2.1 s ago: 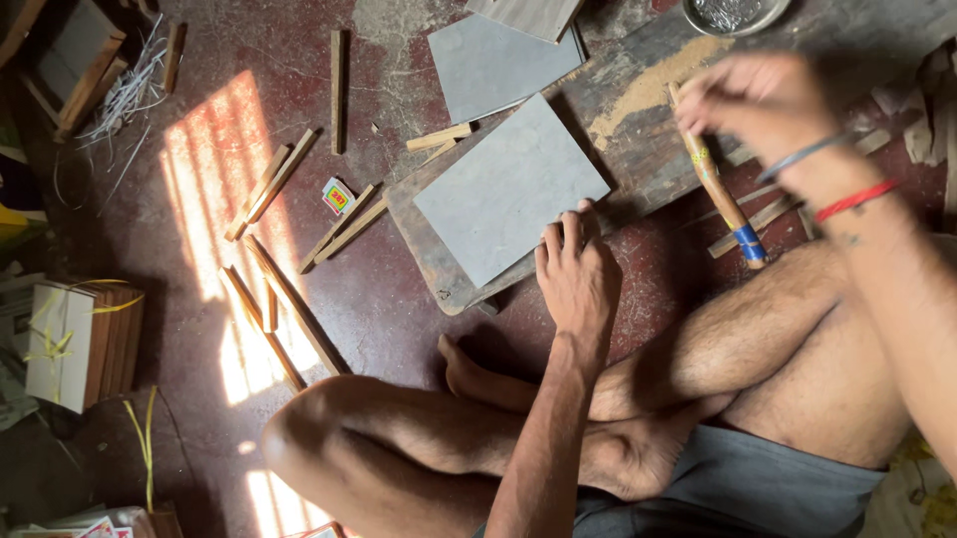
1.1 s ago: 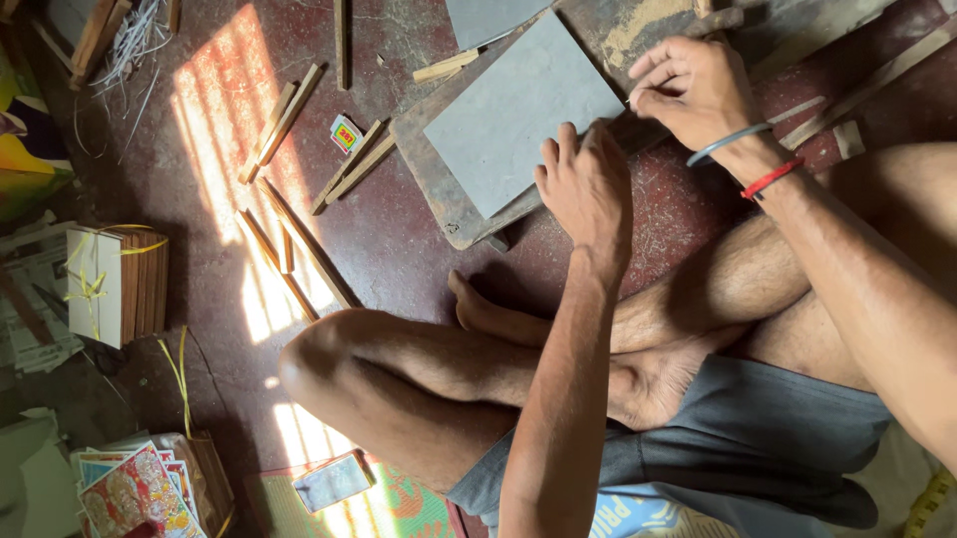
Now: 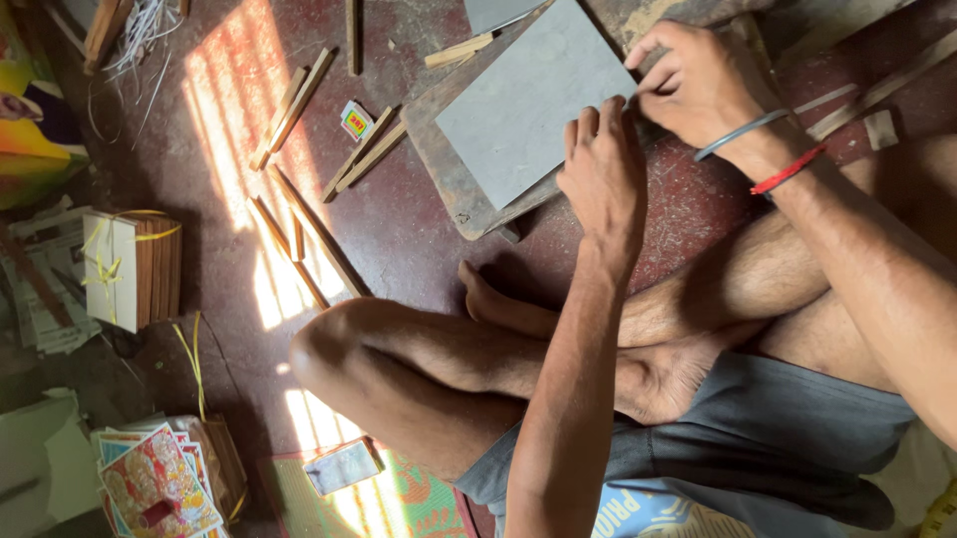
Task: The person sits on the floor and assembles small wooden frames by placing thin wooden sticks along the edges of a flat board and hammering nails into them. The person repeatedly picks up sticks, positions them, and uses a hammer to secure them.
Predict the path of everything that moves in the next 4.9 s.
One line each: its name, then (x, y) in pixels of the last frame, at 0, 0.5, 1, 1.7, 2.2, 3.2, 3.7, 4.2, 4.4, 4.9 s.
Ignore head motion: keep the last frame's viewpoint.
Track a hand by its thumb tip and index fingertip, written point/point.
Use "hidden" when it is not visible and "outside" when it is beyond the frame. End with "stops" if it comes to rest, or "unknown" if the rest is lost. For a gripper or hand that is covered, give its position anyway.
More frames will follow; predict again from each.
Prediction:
left hand: (622, 112)/(613, 104) (625, 120)/(622, 123) (466, 176)/(469, 175) (457, 181)/(461, 183) (458, 181)/(462, 183) (458, 180)/(461, 184) (443, 179)/(444, 177) (595, 138)/(586, 134) (634, 119)/(623, 110) (624, 125)/(616, 113)
right hand: (643, 97)/(636, 64) (642, 69)/(642, 50) (631, 80)/(633, 64) (630, 75)/(631, 61) (627, 77)/(631, 63) (629, 80)/(630, 64) stops

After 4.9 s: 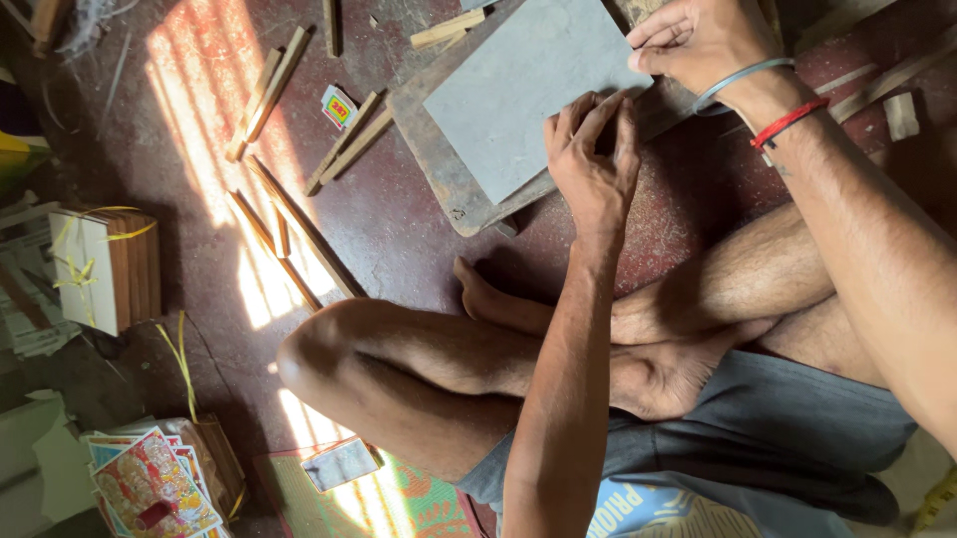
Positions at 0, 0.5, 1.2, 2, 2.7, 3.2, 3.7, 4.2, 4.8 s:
wooden-handled hammer with blue tape: (775, 30) (775, 30) (775, 30) (775, 30) (775, 30) (775, 30) (775, 30) (736, 37) (694, 45)
small metal nail: hidden (617, 93) hidden hidden (632, 80) (638, 77) (641, 82) hidden hidden
left hand: (626, 109)/(616, 95) (626, 112)/(613, 96) (624, 117)/(615, 94) (616, 99)/(620, 73) (633, 98)/(626, 81) (638, 93)/(626, 87) (645, 96)/(631, 92) stops
right hand: (635, 59)/(634, 35) (621, 93)/(628, 83) (628, 91)/(631, 91) (650, 70)/(654, 70) (638, 76)/(643, 70) (648, 75)/(649, 57) (648, 82)/(651, 63) (682, 50)/(690, 20) (727, 63)/outside

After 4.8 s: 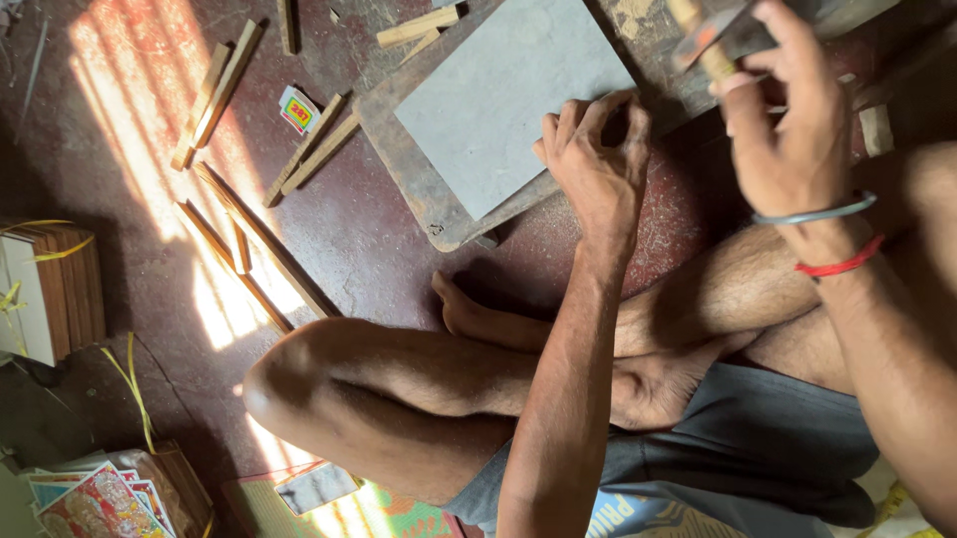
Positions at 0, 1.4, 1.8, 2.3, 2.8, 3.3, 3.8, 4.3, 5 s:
wooden-handled hammer with blue tape: (728, 78) (675, 101) (681, 93) (675, 99) (704, 79) (713, 85) (697, 99) (682, 105) (677, 107)
left hand: (645, 105)/(627, 98) (642, 108)/(626, 103) (639, 108)/(626, 97) (639, 110)/(623, 101) (634, 114)/(623, 104) (625, 123)/(625, 91) (606, 150)/(618, 95) (610, 151)/(617, 98) (617, 149)/(618, 102)
right hand: (735, 76)/(752, 8) (691, 98)/(691, 42) (689, 94)/(689, 36) (692, 93)/(690, 34) (708, 83)/(721, 24) (723, 93)/(746, 17) (687, 90)/(717, 27) (676, 99)/(693, 51) (674, 99)/(679, 48)

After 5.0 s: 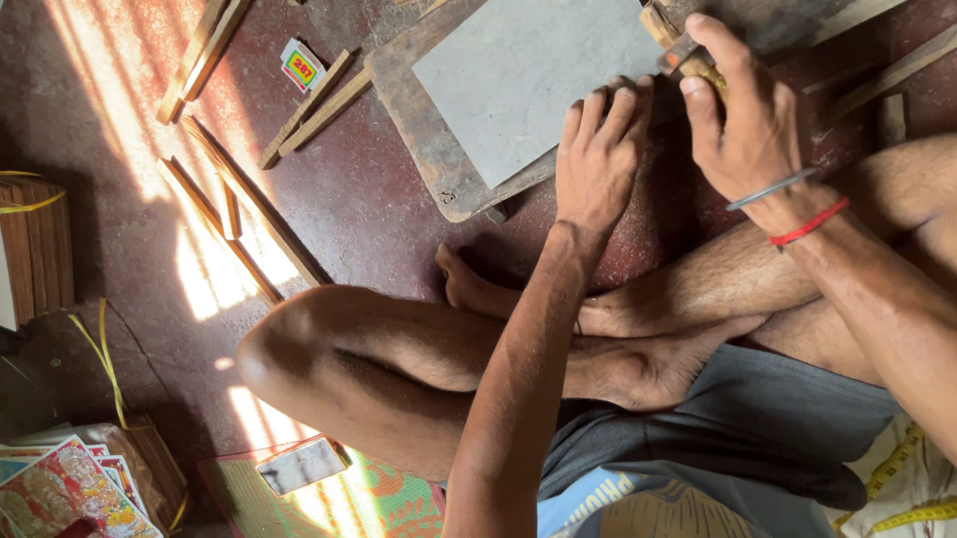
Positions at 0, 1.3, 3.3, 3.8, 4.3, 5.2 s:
wooden-handled hammer with blue tape: (706, 78) (767, 36) outside stops
left hand: (633, 125)/(640, 73) (630, 122)/(640, 70) (632, 105)/(648, 49) (628, 101)/(647, 43) (621, 101)/(642, 47) (663, 298)/(653, 266)
right hand: (703, 70)/(713, 14) (712, 53)/(726, 10) outside outside unknown

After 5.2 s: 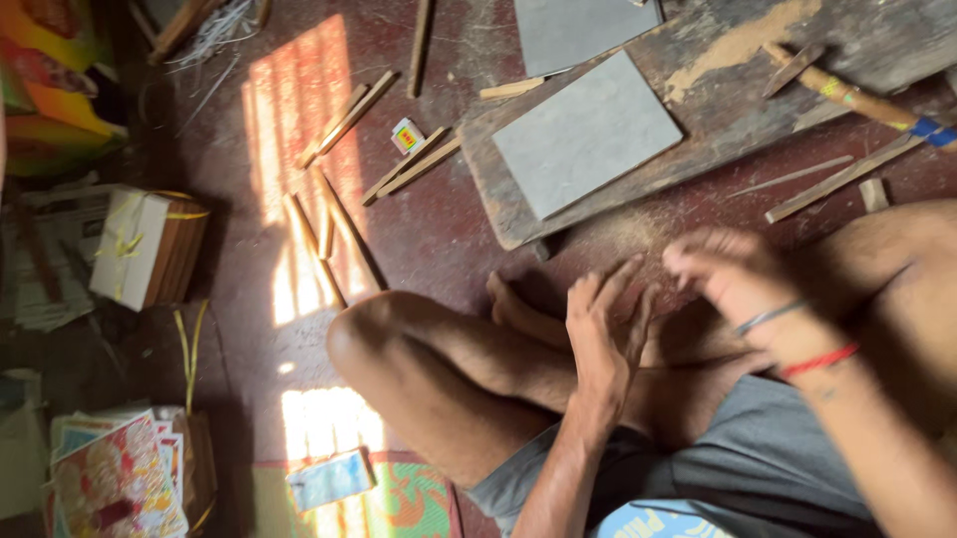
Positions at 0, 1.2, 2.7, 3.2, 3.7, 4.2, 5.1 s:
left hand: (643, 289)/(635, 259) (507, 230)/(502, 223) (519, 221)/(518, 215) (522, 223)/(518, 217) (517, 221)/(516, 217) (517, 237)/(510, 226) (526, 226)/(518, 223)
right hand: (685, 254)/(676, 248) (550, 203)/(547, 201) (538, 195)/(537, 194) (539, 198)/(540, 197) (533, 217)/(534, 213) (536, 220)/(537, 211) (545, 215)/(535, 211)

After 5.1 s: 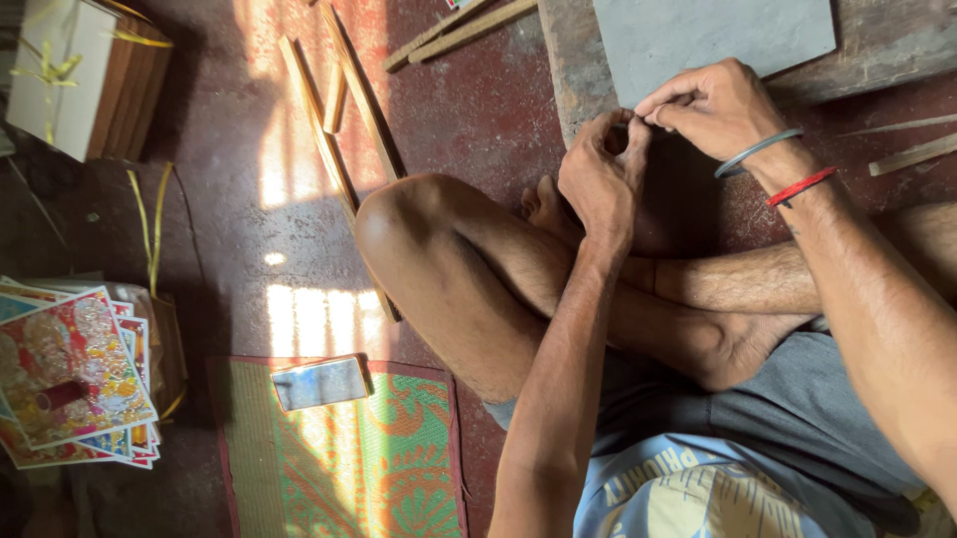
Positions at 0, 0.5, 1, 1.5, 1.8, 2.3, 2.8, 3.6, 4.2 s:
wooden-handled hammer with blue tape: hidden hidden hidden hidden outside (734, 106) (716, 103) (703, 112) (728, 96)
right hand: (660, 113)/(647, 106) (672, 99)/(656, 90) (671, 97)/(658, 89) (955, 24)/outside outside (722, 103)/(744, 35) (695, 111)/(707, 58) (695, 108)/(702, 54) (703, 102)/(712, 51)

